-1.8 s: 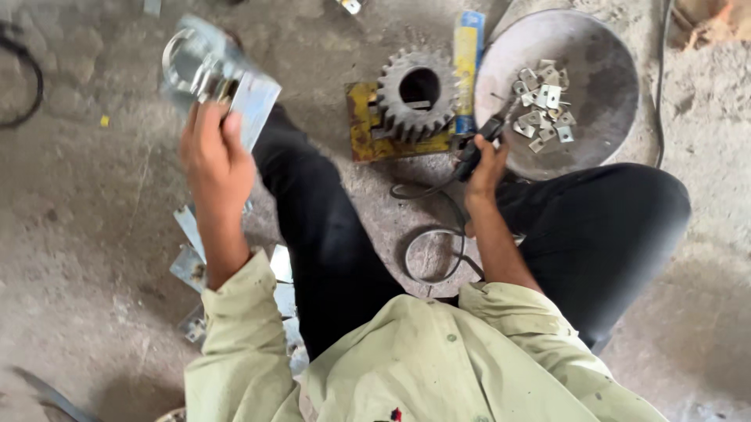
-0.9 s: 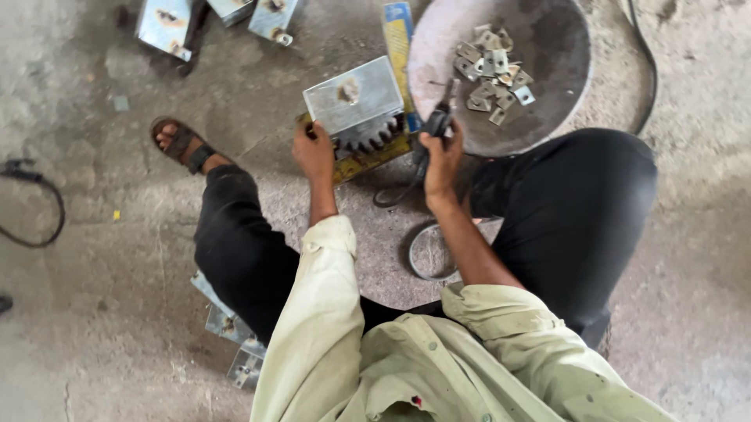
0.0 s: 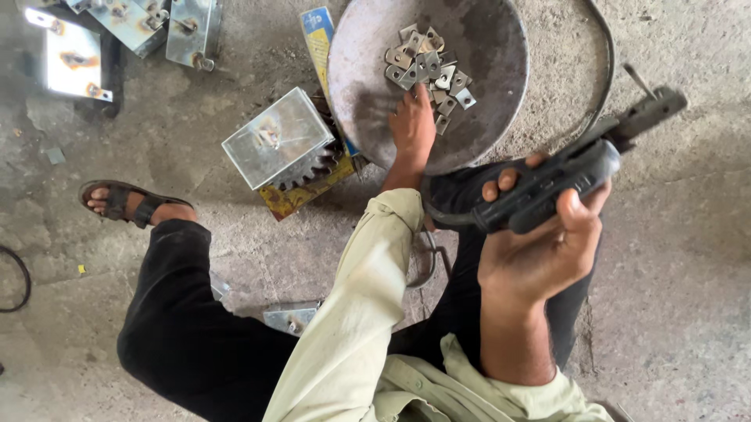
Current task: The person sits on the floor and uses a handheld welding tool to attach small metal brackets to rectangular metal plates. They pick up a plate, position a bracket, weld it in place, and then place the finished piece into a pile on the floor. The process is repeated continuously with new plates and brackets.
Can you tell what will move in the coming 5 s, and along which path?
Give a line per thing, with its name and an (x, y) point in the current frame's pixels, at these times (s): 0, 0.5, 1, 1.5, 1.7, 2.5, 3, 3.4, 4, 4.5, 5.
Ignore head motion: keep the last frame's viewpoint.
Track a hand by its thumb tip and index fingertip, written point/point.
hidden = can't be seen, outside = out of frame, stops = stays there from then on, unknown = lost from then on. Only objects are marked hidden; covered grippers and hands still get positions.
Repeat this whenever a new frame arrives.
black welding electrode holder: (575, 170) (517, 171) (326, 180) (297, 190) (294, 189) (298, 186) (296, 186) (300, 184) stops
small metal bracket with hole: hidden (385, 135) (222, 219) (230, 212) (227, 216) (227, 215) (227, 215) (227, 219) hidden hidden (234, 213)
left hand: (424, 109)/(417, 84) (393, 128)/(389, 122) (259, 186)/(250, 184) (267, 180)/(276, 179) (265, 183)/(272, 182) (266, 182)/(273, 183) (267, 183)/(273, 183) (268, 186)/(278, 187) (279, 185)/(277, 183) (277, 183)/(278, 185) (272, 180)/(278, 183)
right hand: (571, 194)/(583, 154) (524, 185)/(523, 157) (313, 202)/(343, 159) (285, 219)/(305, 177) (285, 216)/(300, 175) (292, 216)/(303, 171) (296, 216)/(302, 173) (296, 213)/(306, 171) (295, 211)/(305, 169) (294, 213)/(303, 170) (303, 209)/(309, 168)

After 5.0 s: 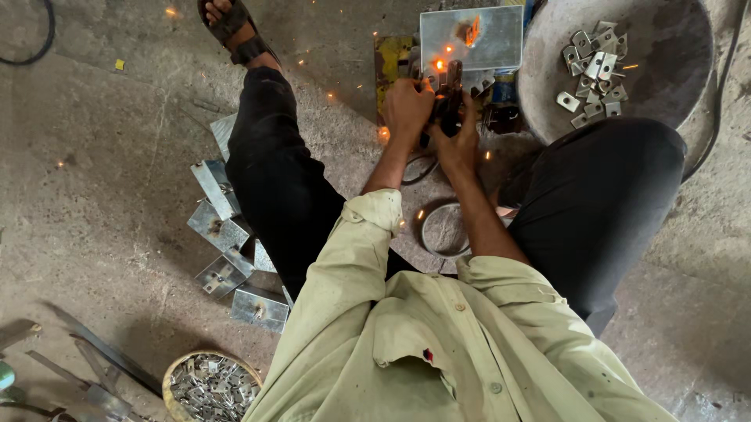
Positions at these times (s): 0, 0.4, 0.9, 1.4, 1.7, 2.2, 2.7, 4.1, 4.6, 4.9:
black welding electrode holder: (449, 100) (450, 101) (447, 103) (466, 97) (478, 92) (509, 109) (522, 109) (737, 122) (673, 125) (521, 103)
long thin welding rod: hidden hidden hidden hidden hidden hidden hidden (483, 167) (419, 254) (379, 259)
left hand: (426, 82)/(421, 90) (425, 86)/(423, 92) (425, 85)/(421, 88) (432, 92)/(423, 98) (428, 78)/(419, 86) (390, 18)/(389, 30) outside (471, 208)/(460, 199) (373, 253)/(375, 239) (289, 161)/(312, 149)
right hand: (432, 126)/(464, 93) (431, 128)/(459, 93) (430, 130)/(462, 92) (435, 120)/(471, 86) (459, 112)/(493, 83) (510, 120)/(512, 93) (515, 113)/(527, 95) (712, 144)/(733, 112) (652, 122)/(664, 96) (519, 118)/(543, 102)

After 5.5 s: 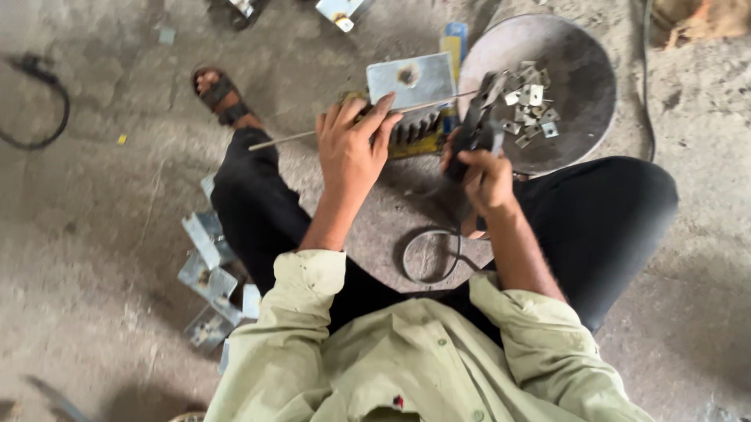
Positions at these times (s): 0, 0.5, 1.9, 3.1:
black welding electrode holder: (476, 127) (469, 128) (463, 131) (564, 155)
long thin welding rod: (364, 120) (353, 114) (343, 111) (524, 94)
left hand: (397, 117)/(392, 94) (399, 106)/(392, 87) (380, 103)/(371, 92) (311, 85)/(295, 66)
right hand: (466, 155)/(454, 134) (455, 157)/(452, 138) (450, 159)/(448, 139) (526, 181)/(571, 141)

